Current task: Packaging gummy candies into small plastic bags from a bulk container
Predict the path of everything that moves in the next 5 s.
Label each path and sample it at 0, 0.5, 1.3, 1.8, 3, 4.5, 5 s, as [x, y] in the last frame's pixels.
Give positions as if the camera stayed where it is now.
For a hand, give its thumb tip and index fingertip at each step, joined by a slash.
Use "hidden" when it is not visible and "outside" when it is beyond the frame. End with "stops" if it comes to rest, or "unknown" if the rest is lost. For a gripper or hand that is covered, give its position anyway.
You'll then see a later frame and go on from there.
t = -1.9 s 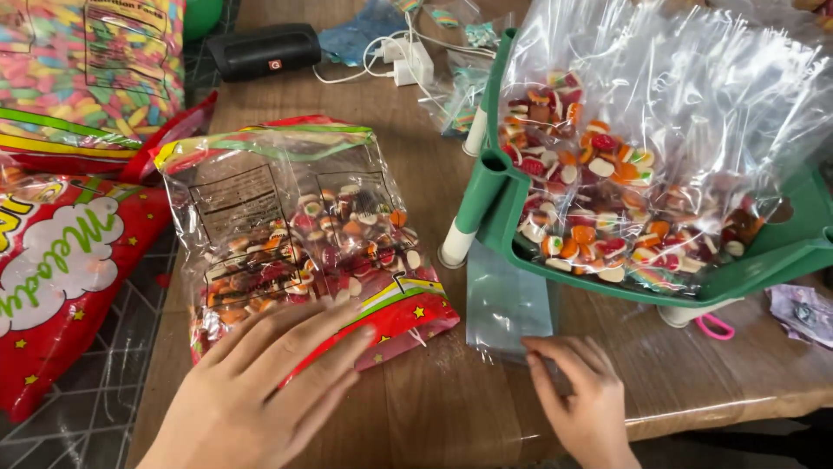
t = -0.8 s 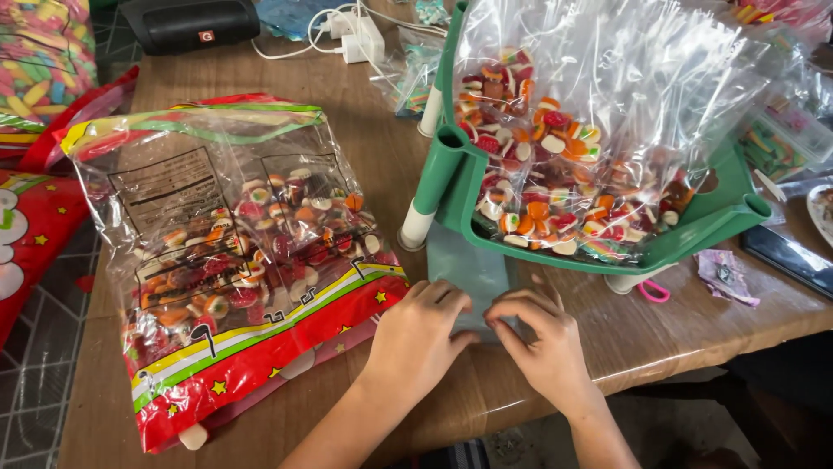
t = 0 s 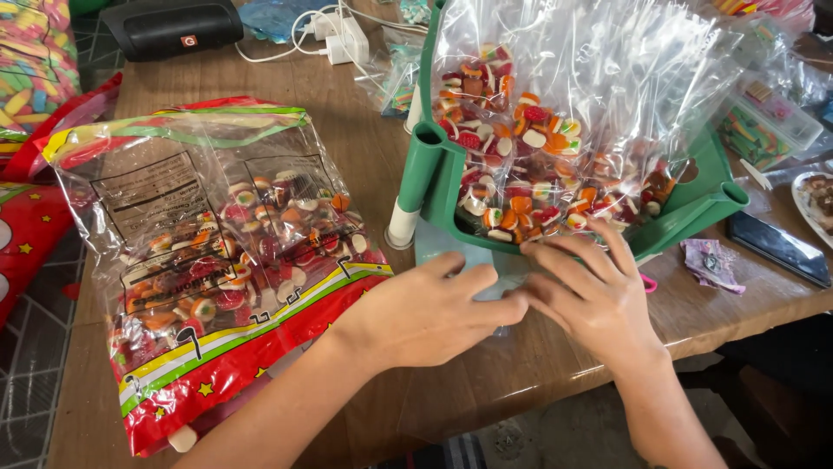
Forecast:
small clear plastic bag: [466, 274] [326, 155] [142, 206] [196, 225] [214, 207] [188, 220] [196, 227]
white plastic tweezers: hidden hidden [288, 402] [239, 394] hidden hidden hidden
left hand: [488, 315]/[501, 305] [230, 194]/[228, 207] [43, 246]/[27, 233] [162, 271]/[152, 267] [202, 253]/[194, 243] [172, 260]/[154, 247] [184, 266]/[169, 255]
right hand: [514, 283]/[539, 283] [471, 333]/[464, 318] [313, 396]/[310, 388] [274, 390]/[261, 388] [282, 333]/[282, 358] [250, 335]/[252, 352] [242, 357]/[232, 373]

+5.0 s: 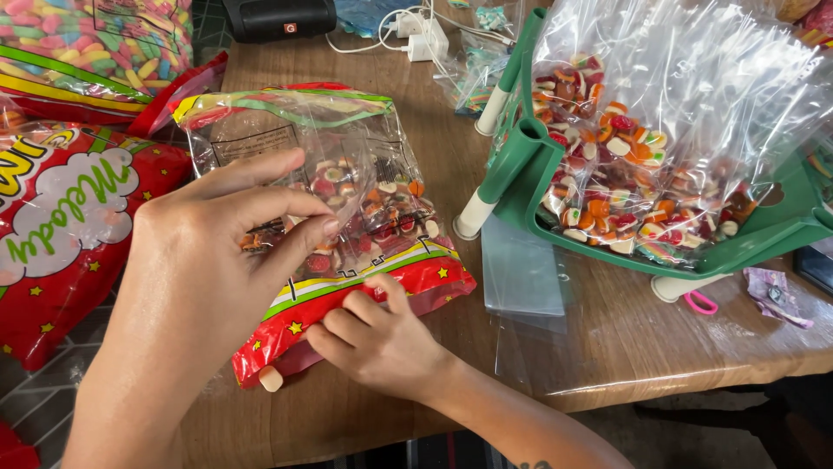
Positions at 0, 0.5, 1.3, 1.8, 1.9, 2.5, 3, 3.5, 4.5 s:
small clear plastic bag: [336, 189] [375, 210] [334, 198] [359, 205] [377, 213] [361, 204] [347, 203] [360, 206] [358, 221]
white plastic tweezers: hidden [460, 191] [451, 251] [445, 286] [488, 203] hidden hidden hidden [373, 368]
orange and white gummy candy: hidden hidden hidden [413, 293] [444, 192] hidden hidden hidden hidden
left hand: [327, 221]/[318, 210] [387, 245]/[389, 242] [333, 220]/[332, 206] [367, 235]/[368, 226] [381, 241]/[384, 231] [358, 223]/[353, 212] [340, 216]/[338, 209] [346, 224]/[346, 216] [359, 227]/[355, 212]
right hand: [336, 317]/[326, 330] [475, 204]/[469, 196] [347, 304]/[340, 321] [474, 278]/[472, 266] [493, 219]/[494, 203] [361, 308]/[372, 318] [374, 273]/[359, 296] [383, 281]/[372, 297] [389, 358]/[386, 344]

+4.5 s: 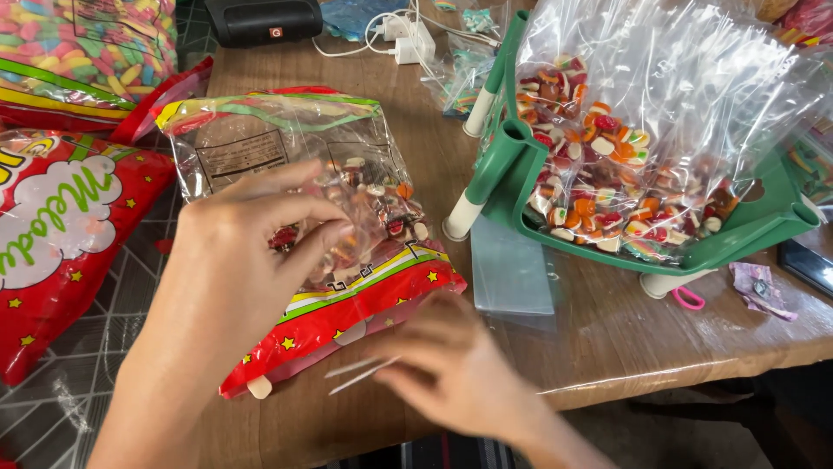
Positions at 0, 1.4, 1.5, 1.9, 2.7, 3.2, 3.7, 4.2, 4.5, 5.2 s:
small clear plastic bag: [341, 224] [338, 231] [340, 231] [358, 226] [318, 214] [337, 222] [350, 224] [346, 219] [351, 217] [372, 221]
white plastic tweezers: [361, 371] [339, 368] [402, 306] [429, 190] [414, 263] [406, 304] [416, 304] [382, 308] [367, 309] [430, 387]
white-backed oval gummy candy: [259, 387] [301, 374] [358, 308] hidden hidden hidden hidden hidden hidden hidden
left hand: [342, 230]/[338, 215] [339, 230]/[340, 220] [343, 231]/[343, 229] [367, 232]/[367, 222] [323, 209]/[317, 194] [342, 219]/[339, 202] [354, 219]/[352, 204] [344, 222]/[340, 207] [345, 217]/[343, 200] [372, 230]/[371, 218]
right hand: [377, 360]/[373, 347] [377, 357]/[364, 352] [432, 303]/[426, 295] [453, 198]/[444, 181] [308, 318]/[301, 334] [431, 291]/[420, 281] [427, 300]/[418, 288] [387, 275]/[375, 289] [392, 296]/[385, 300] [439, 381]/[433, 372]

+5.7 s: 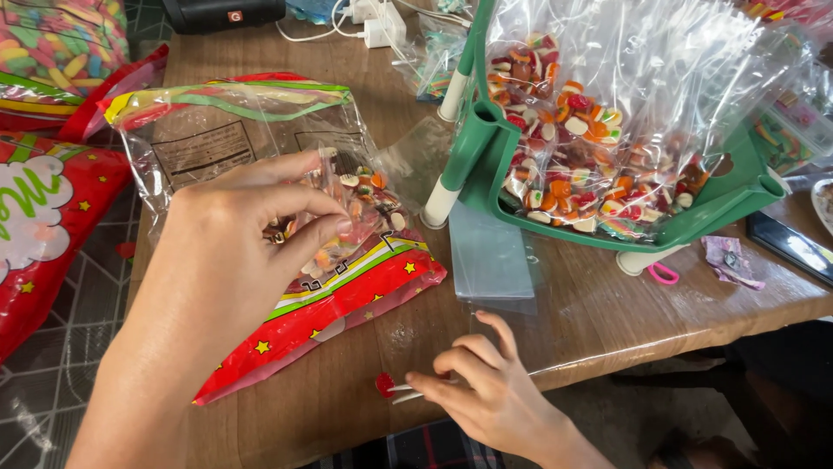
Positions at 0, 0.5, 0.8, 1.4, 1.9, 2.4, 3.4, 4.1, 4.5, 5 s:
small clear plastic bag: [338, 215] [346, 212] [359, 210] [394, 246] [388, 257] [385, 265] [392, 267] [403, 259] [421, 257] [441, 256]
white plastic tweezers: [411, 391] [450, 302] [408, 187] [463, 253] [468, 272] [473, 282] [474, 279] [489, 281] [499, 283] [526, 284]
red and white gummy candy: [384, 384] [423, 300] [374, 182] hidden hidden hidden hidden hidden hidden hidden
left hand: [342, 224]/[340, 216] [352, 226]/[347, 231] [370, 226]/[373, 222] [386, 156]/[394, 140] [353, 167]/[367, 156] [350, 156]/[359, 160] [358, 159]/[368, 162] [364, 165]/[379, 155] [382, 175]/[396, 170] [382, 162]/[390, 168]
right hand: [436, 371]/[413, 374] [477, 300]/[468, 284] [441, 191]/[423, 174] [388, 313]/[431, 269] [395, 326]/[450, 298] [412, 334]/[459, 307] [415, 333]/[459, 303] [423, 321]/[471, 303] [430, 317]/[479, 305] [457, 305]/[499, 301]

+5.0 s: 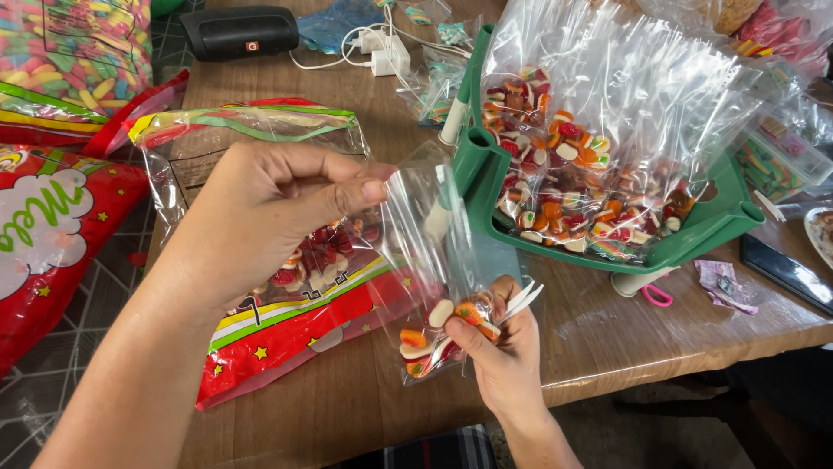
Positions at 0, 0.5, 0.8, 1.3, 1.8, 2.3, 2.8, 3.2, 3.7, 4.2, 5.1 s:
small clear plastic bag: [436, 274] [428, 274] [422, 279] [426, 279] [418, 277] [410, 280] [403, 275] [404, 277] [414, 283] [410, 280] [406, 278]
white plastic tweezers: [518, 302] [511, 303] [505, 303] [507, 301] [493, 306] stops
left hand: [381, 185]/[389, 190] [393, 180]/[403, 182] [390, 180]/[400, 185] [399, 178]/[409, 189] [394, 183]/[402, 186] [386, 180]/[392, 183] [372, 185]/[382, 175] [374, 186]/[386, 175] [383, 188]/[395, 182] [383, 186]/[395, 179] [380, 181]/[392, 182]
right hand: [452, 322]/[493, 319] [448, 340]/[485, 325] [443, 355]/[485, 328] [437, 350]/[483, 326] [420, 369]/[452, 327] [459, 354]/[457, 309] [457, 355]/[475, 334] [429, 362]/[468, 333] [422, 357]/[474, 333] [426, 358]/[458, 333] [461, 348]/[470, 336]

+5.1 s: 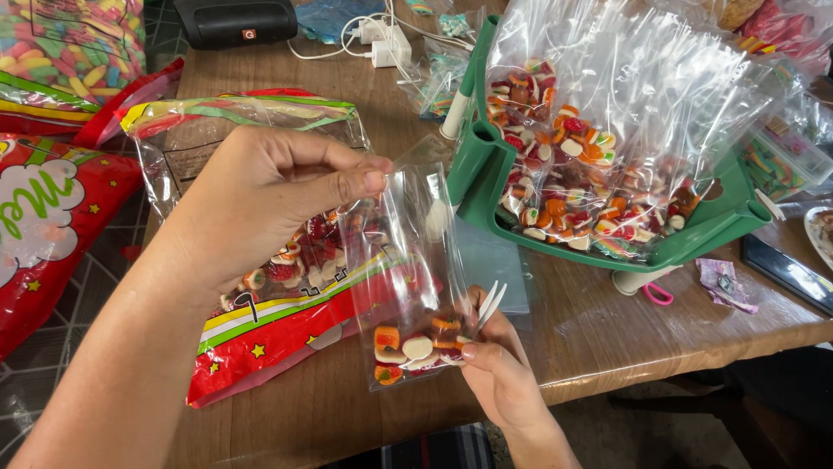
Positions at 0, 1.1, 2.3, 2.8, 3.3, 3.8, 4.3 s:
small clear plastic bag: [407, 276] [333, 212] [292, 210] [326, 224] [305, 219] [297, 225] [337, 228]
white plastic tweezers: [489, 305] [441, 339] hidden [411, 181] [414, 183] [417, 186] [421, 188]
left hand: [381, 176]/[394, 177] [333, 174]/[338, 164] [295, 184]/[290, 167] [348, 220]/[352, 212] [323, 208]/[326, 192] [309, 202]/[310, 189] [362, 224]/[362, 221]
right hand: [462, 347]/[471, 335] [450, 341]/[435, 352] [359, 331]/[335, 321] [419, 192]/[417, 178] [317, 303]/[300, 302] [315, 301]/[307, 308] [431, 192]/[423, 187]

